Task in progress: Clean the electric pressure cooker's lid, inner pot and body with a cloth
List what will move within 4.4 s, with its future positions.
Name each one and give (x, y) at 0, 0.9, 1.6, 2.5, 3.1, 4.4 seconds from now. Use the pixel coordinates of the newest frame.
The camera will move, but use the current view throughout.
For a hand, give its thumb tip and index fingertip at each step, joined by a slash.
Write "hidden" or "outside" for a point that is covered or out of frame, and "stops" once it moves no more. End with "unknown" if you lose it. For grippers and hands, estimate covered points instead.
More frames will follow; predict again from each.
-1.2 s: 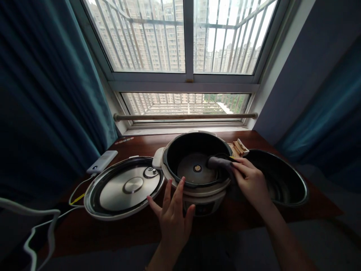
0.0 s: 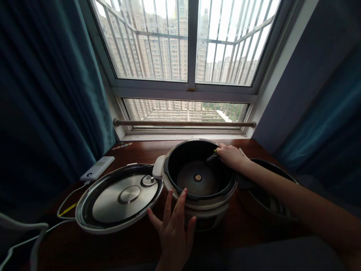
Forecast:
dark grey cloth with yellow patch: (214, 158) (229, 160) (197, 146) (171, 180) (180, 158) (217, 202)
right hand: (223, 154)/(220, 155) (228, 146)/(232, 149) (197, 141)/(199, 138) (165, 183)/(163, 182) (172, 149)/(173, 149) (212, 199)/(208, 195)

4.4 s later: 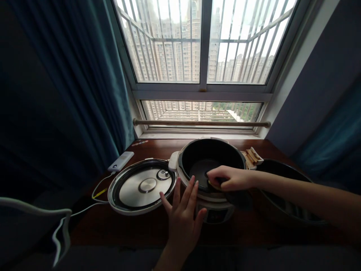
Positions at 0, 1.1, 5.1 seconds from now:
dark grey cloth with yellow patch: (228, 193) (204, 138) (225, 171)
right hand: (223, 191)/(219, 187) (211, 124)/(209, 126) (218, 167)/(217, 166)

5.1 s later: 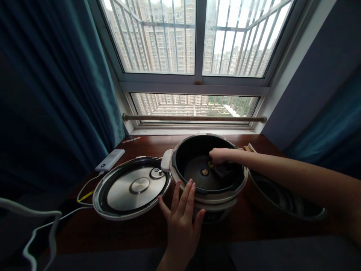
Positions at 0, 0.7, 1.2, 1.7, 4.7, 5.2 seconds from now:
dark grey cloth with yellow patch: (221, 169) (224, 176) (210, 175) (214, 176) (219, 174) (217, 170)
right hand: (214, 165)/(213, 163) (223, 178)/(216, 175) (204, 173)/(198, 167) (212, 178)/(205, 173) (211, 175)/(214, 175) (212, 169)/(212, 167)

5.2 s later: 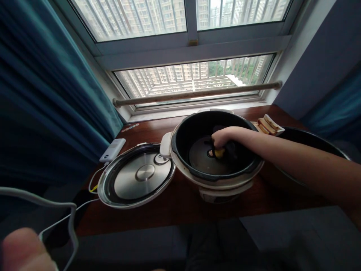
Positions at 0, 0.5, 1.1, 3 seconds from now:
dark grey cloth with yellow patch: (226, 150) (211, 146) (211, 153) (229, 160)
right hand: (220, 149)/(219, 147) (204, 137)/(203, 135) (218, 173)/(214, 178) (230, 156)/(231, 156)

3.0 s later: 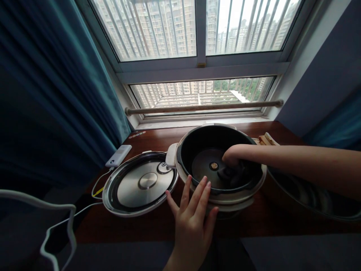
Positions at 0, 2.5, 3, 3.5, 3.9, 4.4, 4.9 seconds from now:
dark grey cloth with yellow patch: (231, 174) (232, 120) (223, 116) (227, 143) (230, 166) (234, 160) (230, 167)
right hand: (232, 170)/(233, 170) (236, 145)/(235, 145) (220, 138)/(221, 139) unknown

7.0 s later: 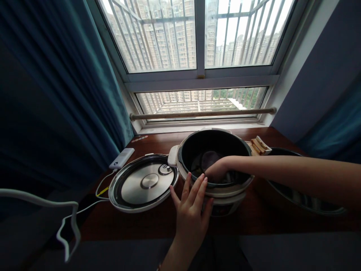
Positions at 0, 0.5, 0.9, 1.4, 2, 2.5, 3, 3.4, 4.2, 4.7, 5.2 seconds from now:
dark grey cloth with yellow patch: (210, 163) (209, 165) (196, 166) (232, 175) (223, 138) (219, 165) (215, 164) (211, 164) (208, 166) (206, 163) (209, 152)
right hand: (217, 188)/(213, 192) (208, 153)/(207, 149) (189, 158)/(187, 156) (230, 179)/(231, 183) (222, 151)/(218, 150) (215, 170)/(209, 165) unknown

